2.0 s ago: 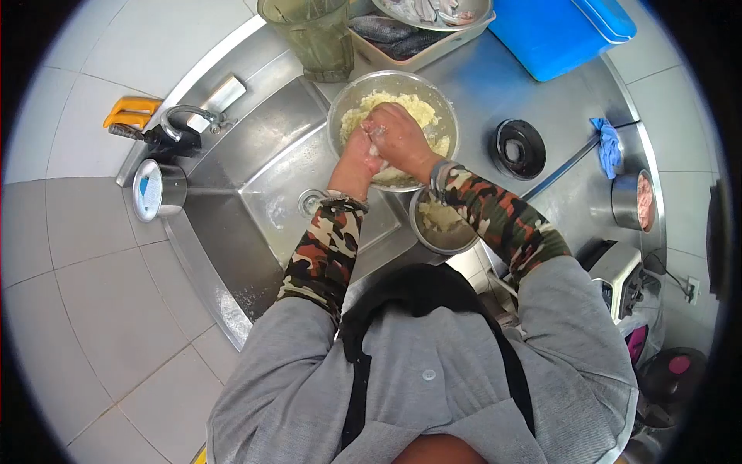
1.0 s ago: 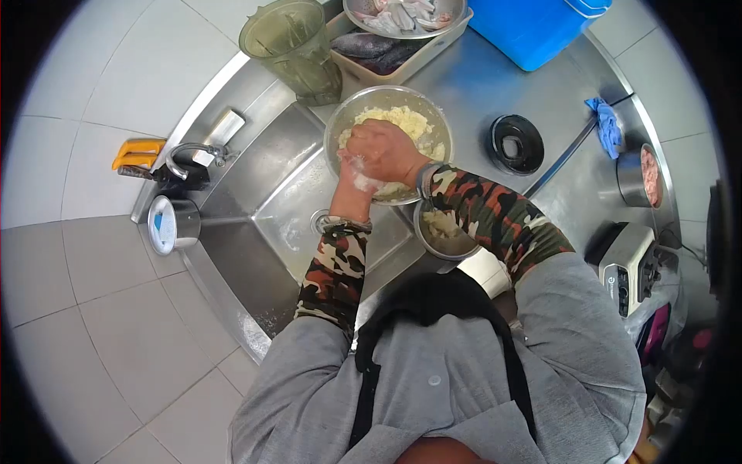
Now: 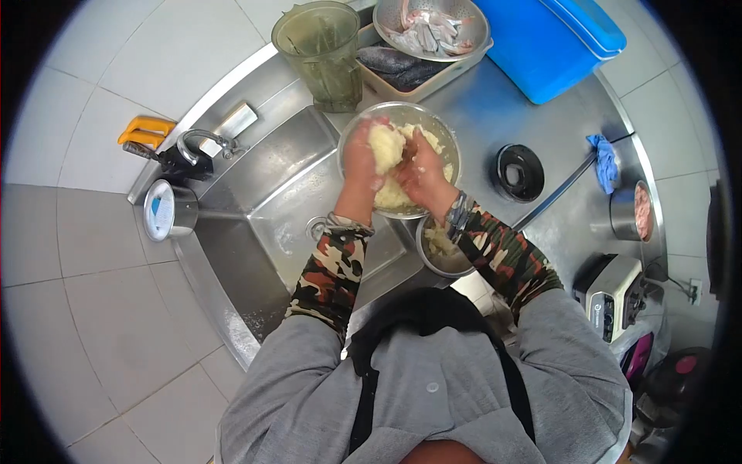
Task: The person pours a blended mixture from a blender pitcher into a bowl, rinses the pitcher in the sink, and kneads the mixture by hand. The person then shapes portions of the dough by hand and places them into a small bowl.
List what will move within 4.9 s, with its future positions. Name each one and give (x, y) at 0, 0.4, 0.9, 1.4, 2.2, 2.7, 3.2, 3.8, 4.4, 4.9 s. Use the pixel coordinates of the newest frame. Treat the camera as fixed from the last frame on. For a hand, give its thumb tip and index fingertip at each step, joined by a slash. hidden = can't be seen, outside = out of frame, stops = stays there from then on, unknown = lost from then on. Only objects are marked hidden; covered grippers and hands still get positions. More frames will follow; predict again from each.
pale yellow dough portion: (386, 147) (412, 151) (410, 151) (402, 152) (394, 159) (386, 156) (382, 167) (392, 165) (395, 157) (389, 157)
left hand: (367, 118)/(386, 121) (419, 137)/(412, 138) (414, 141)/(414, 142) (400, 144)/(399, 143) (401, 141)/(399, 143) (373, 135)/(382, 140) (370, 146)/(380, 137) (379, 146)/(394, 141) (393, 143)/(402, 143) (383, 134)/(391, 128)
right hand: (413, 127)/(394, 130) (413, 128)/(391, 135) (423, 137)/(403, 146) (423, 142)/(406, 152) unknown

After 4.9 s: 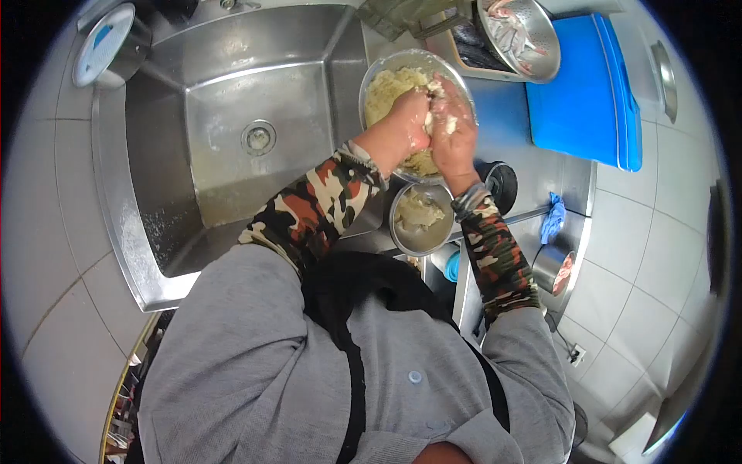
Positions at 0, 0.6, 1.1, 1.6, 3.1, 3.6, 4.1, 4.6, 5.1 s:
pale yellow dough portion: (434, 111) (413, 109) (438, 228) (442, 225) hidden hidden hidden hidden hidden
pale yellow dough portion: hidden hidden hidden hidden (427, 107) (418, 115) (418, 114) (412, 106) (414, 114)
left hand: (437, 86)/(449, 87) (416, 80)/(437, 90) (460, 226)/(460, 220) (444, 224)/(456, 217) (437, 94)/(443, 93) (424, 77)/(444, 83) (423, 90)/(440, 93) (423, 76)/(442, 82) (419, 76)/(444, 81)
right hand: (438, 103)/(435, 91) (462, 99)/(463, 80) (474, 131)/(477, 120) (472, 137)/(474, 122) (424, 102)/(425, 87) (431, 104)/(428, 88) (429, 111)/(432, 101) (427, 112)/(426, 89) (424, 112)/(429, 85)

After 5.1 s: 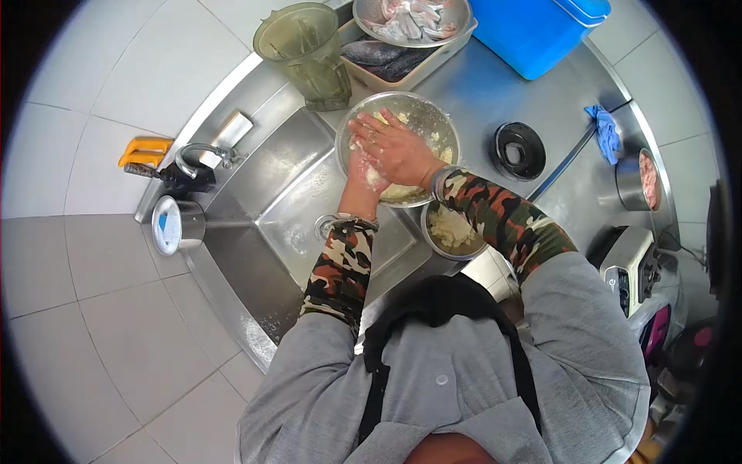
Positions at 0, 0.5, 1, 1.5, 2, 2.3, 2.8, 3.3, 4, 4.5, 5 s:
pale yellow dough portion: (373, 160) (406, 148) (414, 123) (414, 129) (409, 132) (409, 130) (398, 129) (391, 137) (380, 139) (350, 94) (382, 146)
left hand: (360, 129)/(379, 117) (404, 126)/(405, 125) (407, 125)/(402, 127) (406, 127)/(405, 127) (401, 134)/(398, 132) (398, 129)/(396, 130) (376, 129)/(376, 127) (367, 129)/(376, 120) (381, 113)/(395, 112) (355, 117)/(371, 119) (379, 119)/(395, 123)
right hand: (371, 156)/(357, 137) (400, 116)/(385, 119) (408, 115)/(396, 122) (408, 125)/(402, 130) (409, 130)/(406, 133) (410, 130)/(407, 132) (385, 122)/(386, 121) (357, 135)/(355, 130) (355, 140)/(358, 138) (346, 99)/(357, 97) (372, 123)/(380, 124)

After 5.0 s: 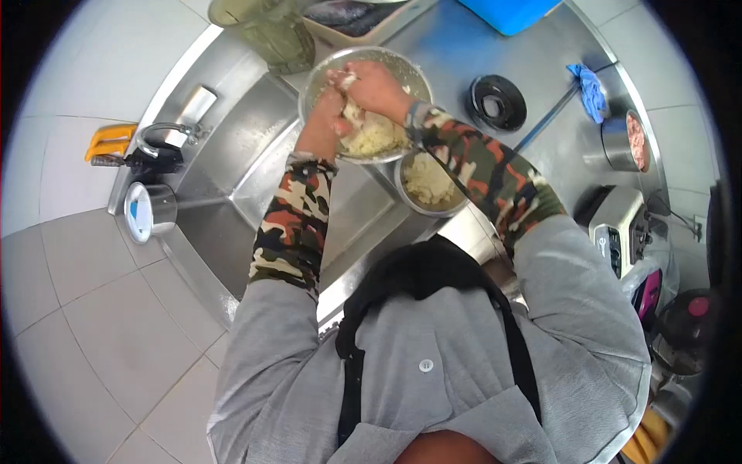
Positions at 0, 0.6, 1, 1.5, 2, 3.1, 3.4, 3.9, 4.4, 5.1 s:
pale yellow dough portion: (349, 102) (359, 114) (436, 180) (439, 180) (422, 176) hidden hidden hidden hidden hidden
pale yellow dough portion: hidden hidden hidden hidden (369, 126) (348, 114) (348, 116) (348, 121) (361, 96) (386, 80)
left hand: (344, 73)/(361, 77) (353, 90)/(370, 96) (425, 174)/(433, 156) (429, 177)/(438, 159) (363, 137)/(352, 130) (357, 96)/(367, 82) (340, 83)/(353, 70) (336, 87)/(350, 71) (342, 77)/(359, 73) (388, 71)/(387, 69)
right hand: (334, 77)/(344, 79) (398, 99)/(399, 106) (452, 177)/(444, 164) (463, 175)/(452, 163) (385, 121)/(372, 103) (343, 108)/(338, 96) (346, 111)/(331, 92) (346, 113)/(333, 90) (375, 69)/(359, 78) (384, 70)/(369, 75)

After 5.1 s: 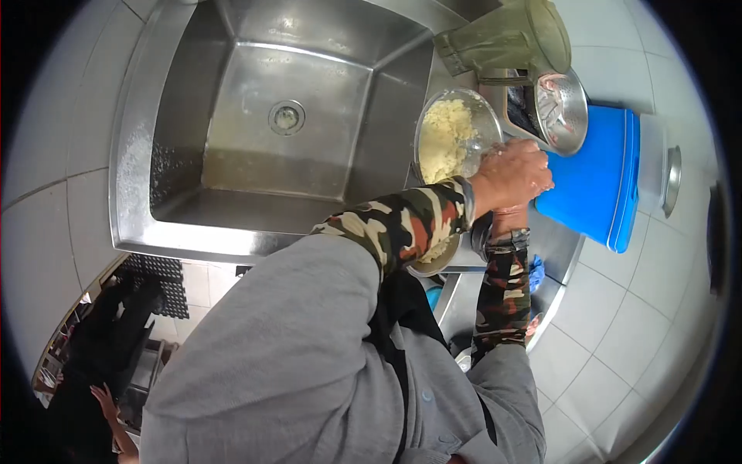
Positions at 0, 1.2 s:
pale yellow dough portion: (518, 176) (500, 164)
left hand: (543, 188)/(541, 184) (527, 165)/(519, 162)

